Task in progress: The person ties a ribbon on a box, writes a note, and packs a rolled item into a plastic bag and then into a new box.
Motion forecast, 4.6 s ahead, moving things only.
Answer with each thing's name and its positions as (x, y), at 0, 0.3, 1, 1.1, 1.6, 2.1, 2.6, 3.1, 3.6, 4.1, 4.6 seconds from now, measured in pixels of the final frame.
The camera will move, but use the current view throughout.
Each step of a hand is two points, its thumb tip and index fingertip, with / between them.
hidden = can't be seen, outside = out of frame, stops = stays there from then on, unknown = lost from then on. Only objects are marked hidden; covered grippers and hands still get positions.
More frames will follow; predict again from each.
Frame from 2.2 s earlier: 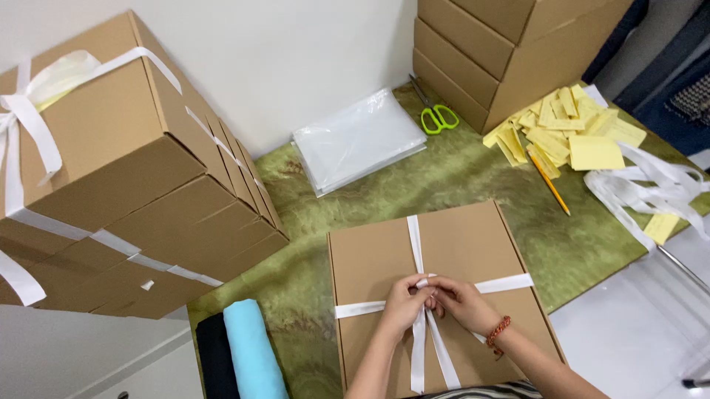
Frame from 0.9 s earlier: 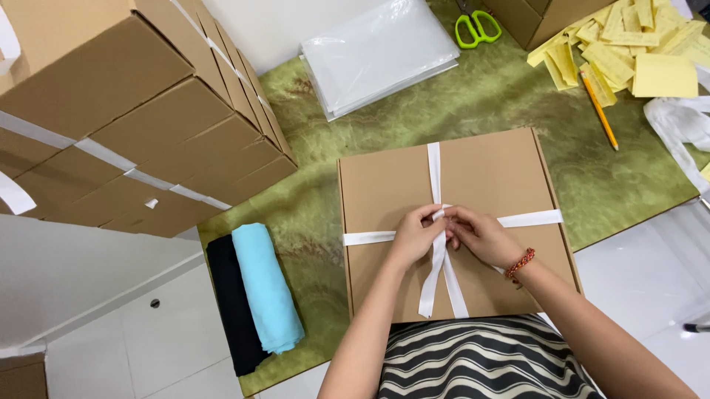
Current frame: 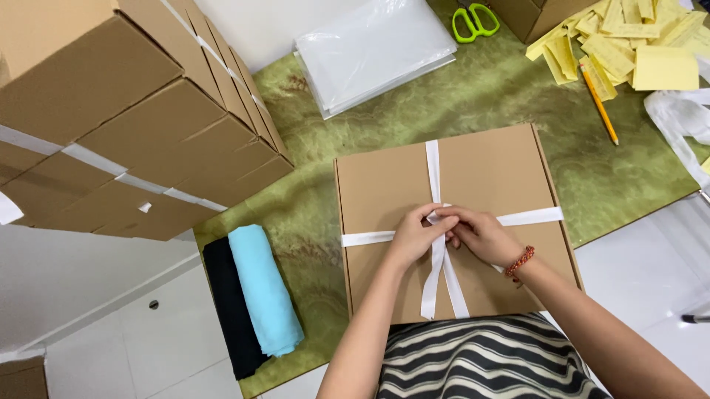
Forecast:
white ribbon tied around box: (438, 222) (440, 224) (441, 223) (443, 225) (442, 234) (442, 225) (447, 218) (446, 211) (442, 210) (439, 206) (439, 214)
left hand: (456, 223)/(449, 209) (448, 223)/(446, 212) (451, 225)/(435, 210) (452, 228)/(447, 214) (448, 237)/(455, 229) (458, 238)/(465, 230) (436, 226)/(442, 218) (413, 223)/(411, 224) (459, 244)/(462, 236) (444, 234)/(442, 228) (425, 227)/(423, 224)
right hand: (455, 228)/(437, 216) (455, 228)/(450, 209) (456, 228)/(459, 206) (460, 226)/(461, 207) (462, 213)/(463, 199) (467, 213)/(467, 208) (475, 207)/(473, 210) (491, 192)/(490, 197) (459, 179)/(451, 158) (473, 181)/(470, 169) (470, 180)/(471, 175)

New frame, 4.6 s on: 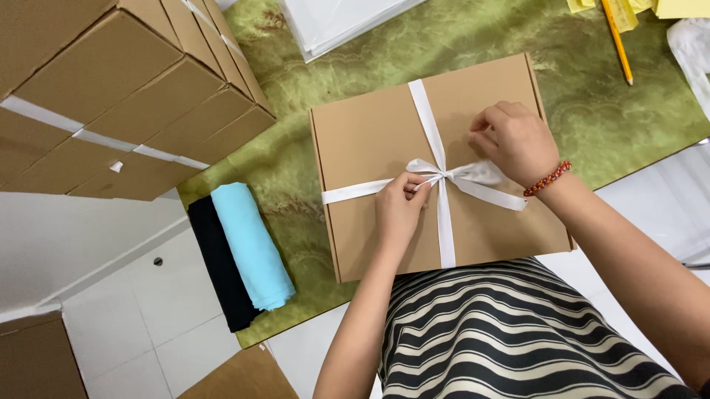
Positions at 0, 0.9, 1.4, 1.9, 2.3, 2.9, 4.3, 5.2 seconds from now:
white ribbon tied around box: (443, 175) (437, 173) (446, 167) (446, 166) (443, 170) (445, 172) (446, 161) (446, 161)
yellow sticky note pad: (683, 8) (683, 8) (683, 8) (683, 8) (683, 8) (683, 8) (683, 8) outside
left hand: (427, 190)/(425, 187) (408, 212)/(391, 198) (413, 176)/(405, 165) (419, 165)/(417, 161) (416, 168)/(416, 169) (412, 173)/(413, 180) (623, 75)/(625, 72) (705, 30)/(677, 35)
right hand: (477, 137)/(479, 130) (444, 176)/(445, 169) (488, 163)/(497, 153) (473, 147)/(472, 148) (473, 158)/(471, 157) (484, 150)/(485, 153) (605, 91)/(603, 79) outside

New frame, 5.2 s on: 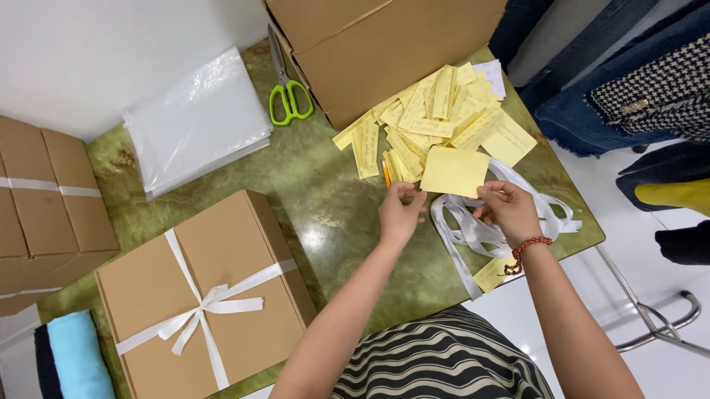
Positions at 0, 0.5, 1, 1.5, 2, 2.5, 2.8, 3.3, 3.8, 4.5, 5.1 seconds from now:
yellow sticky note pad: (455, 172) (446, 181) (442, 178) (437, 180) stops
single yellow sticky note: hidden hidden (441, 180) (357, 192) (243, 275) (255, 289) (245, 305) (238, 262) (242, 249) (238, 238) (237, 239)
yellow pencil: (387, 177) (387, 177) (387, 177) (387, 177) (385, 211) (292, 249) (262, 251) (260, 209) (280, 176) (246, 182) (263, 190)
left hand: (423, 194)/(414, 190) (424, 190)/(412, 183) (424, 193)/(415, 191) (337, 211)/(330, 200) (223, 293)/(206, 265) (234, 308)/(217, 276) (222, 329)/(202, 295) (207, 287)/(199, 269) (227, 261)/(200, 234) (232, 254)/(195, 222) (226, 248)/(196, 222)
right hand: (482, 191)/(483, 188) (477, 193)/(476, 189) (474, 185)/(474, 182) (405, 217)/(417, 217) (381, 228)/(384, 227) (281, 272)/(284, 263) (258, 287)/(264, 278) (255, 243)/(264, 233) (266, 187)/(262, 188) (220, 197)/(226, 191) (243, 199)/(237, 210)

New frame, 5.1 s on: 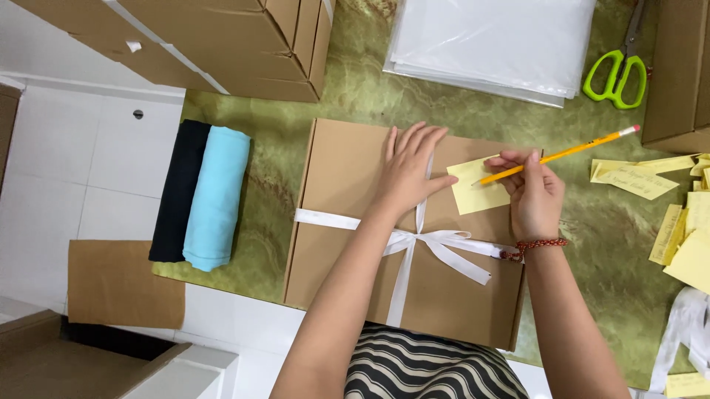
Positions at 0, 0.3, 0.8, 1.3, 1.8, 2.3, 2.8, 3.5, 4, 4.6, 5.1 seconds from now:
yellow pencil: (558, 155) (552, 157) (524, 179) (522, 180) (521, 183) (521, 188) (525, 184) (529, 185) (556, 170) (536, 185) (537, 186)
right hand: (538, 152)/(507, 154) (499, 155)/(503, 157) (460, 161)/(465, 152) (458, 173)/(460, 169) (458, 175)/(458, 171) (461, 174)/(459, 172) (464, 173)/(463, 170) (468, 172)/(466, 171) (485, 162)/(486, 156) (473, 176)/(469, 169) (476, 176)/(471, 170)

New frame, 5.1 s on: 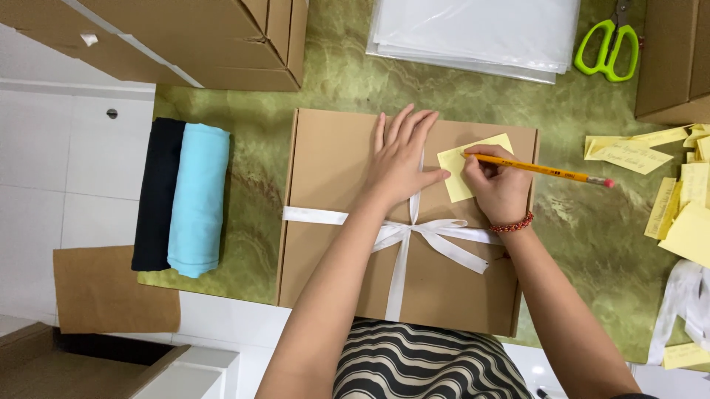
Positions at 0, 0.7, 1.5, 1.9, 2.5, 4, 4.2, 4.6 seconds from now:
yellow pencil: (537, 168) (545, 171) (543, 170) (547, 170) (550, 170) (550, 165) (550, 164) (553, 160)
right hand: (473, 161)/(467, 155) (479, 158)/(472, 151) (482, 155)/(476, 149) stops

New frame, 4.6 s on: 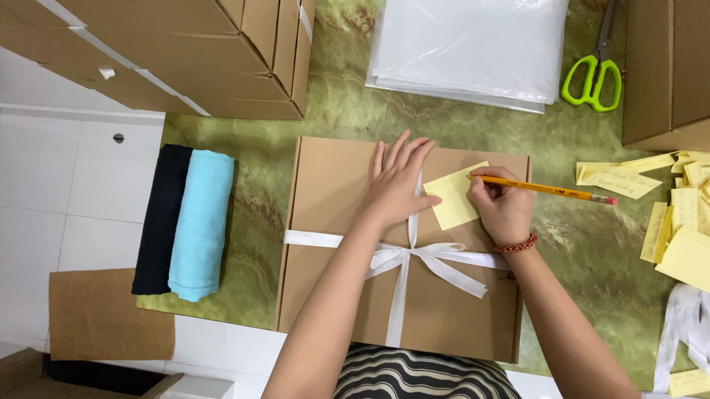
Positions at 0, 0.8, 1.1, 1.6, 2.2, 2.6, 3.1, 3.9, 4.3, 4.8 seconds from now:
single yellow sticky note: (459, 195) (461, 196) (463, 196) (463, 195) (459, 196) (462, 181) (462, 181) (460, 183) (460, 191) (457, 190)
yellow pencil: (543, 188) (547, 190) (547, 194) (552, 187) (546, 189) (516, 193) (503, 193) (506, 194) (577, 188) (534, 183)
left hand: (437, 206)/(430, 145) (438, 204)/(431, 144) (439, 204)/(431, 144) (440, 202)/(432, 143) (438, 202)/(430, 143) (439, 195)/(429, 142) (435, 202)/(430, 142) (435, 203)/(414, 141) (437, 208)/(407, 146) (437, 207)/(408, 144)
right hand: (477, 182)/(472, 177) (483, 178)/(478, 174) (486, 179)/(481, 172) (491, 175)/(486, 171) (491, 172)/(487, 166) (451, 190)/(448, 184) (444, 193)/(439, 188) (448, 191)/(443, 186) (501, 174)/(497, 169) (460, 182)/(461, 172)

